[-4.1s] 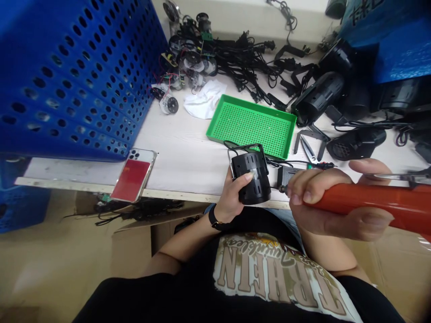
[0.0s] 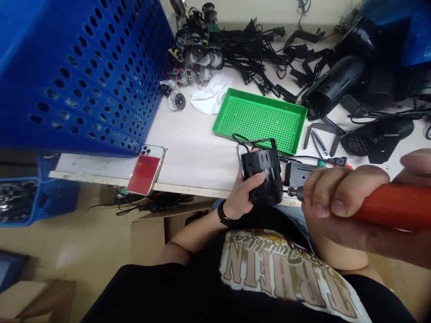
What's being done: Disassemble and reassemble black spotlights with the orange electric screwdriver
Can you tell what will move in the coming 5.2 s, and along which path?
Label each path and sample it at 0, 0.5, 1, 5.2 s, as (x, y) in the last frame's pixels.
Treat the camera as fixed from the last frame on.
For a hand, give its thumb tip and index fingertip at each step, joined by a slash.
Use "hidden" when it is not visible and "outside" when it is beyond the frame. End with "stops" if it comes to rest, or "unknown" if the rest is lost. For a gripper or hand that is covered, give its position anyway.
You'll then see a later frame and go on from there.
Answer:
orange electric screwdriver: hidden (415, 171) outside outside
black spotlight with bracket: (263, 176) (262, 175) (267, 183) (239, 55)
left hand: (266, 173)/(268, 160) (265, 170)/(270, 159) (269, 182)/(277, 160) outside/(240, 52)

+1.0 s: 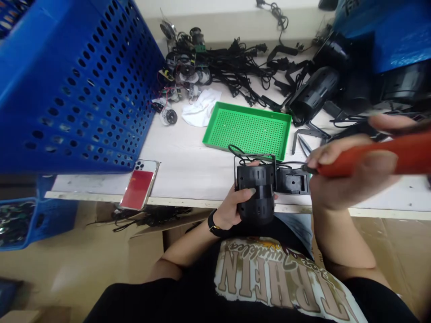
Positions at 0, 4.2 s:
orange electric screwdriver: (380, 157) (371, 63)
black spotlight with bracket: (255, 191) (207, 83)
left hand: (254, 191)/(265, 168) (167, 51)/(213, 78)
right hand: (378, 152)/(370, 127) (284, 192)/(330, 177)

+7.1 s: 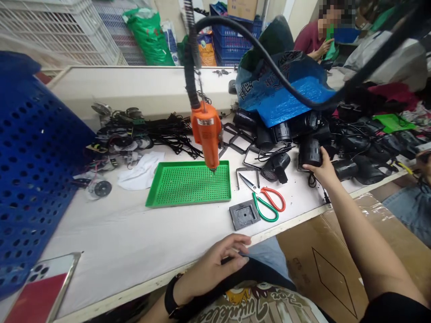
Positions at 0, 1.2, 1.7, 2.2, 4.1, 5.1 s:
black spotlight with bracket: (276, 167) (273, 169) (283, 131) (328, 99) hidden (198, 240)
left hand: (246, 258)/(250, 243) (238, 242)/(241, 234) (233, 248)/(236, 238) (248, 230)/(248, 221) (214, 251)/(230, 225) (197, 239)/(197, 221)

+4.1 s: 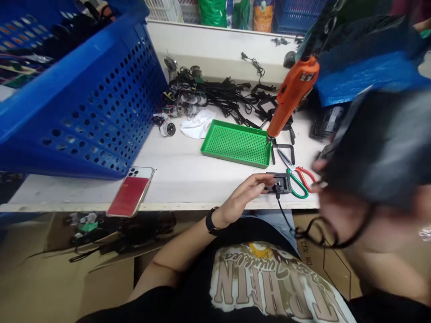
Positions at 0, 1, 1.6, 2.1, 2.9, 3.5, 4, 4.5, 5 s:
orange electric screwdriver: (294, 92) (294, 92) (294, 117) (282, 146) (288, 158) (299, 160) (301, 161) hidden hidden
black spotlight with bracket: hidden (244, 183) (235, 185) (234, 184) (239, 179) stops
left hand: (262, 188)/(273, 177) (241, 180)/(238, 172) (227, 174)/(234, 174) (227, 176)/(229, 173) (234, 169)/(233, 168) (228, 169)/(238, 168) (224, 171)/(239, 170) (230, 172)/(232, 168) (226, 173)/(244, 169)

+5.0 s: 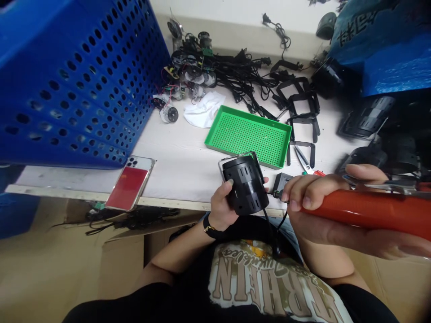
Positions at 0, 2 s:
left hand: (232, 179)/(254, 172) (236, 184)/(269, 184)

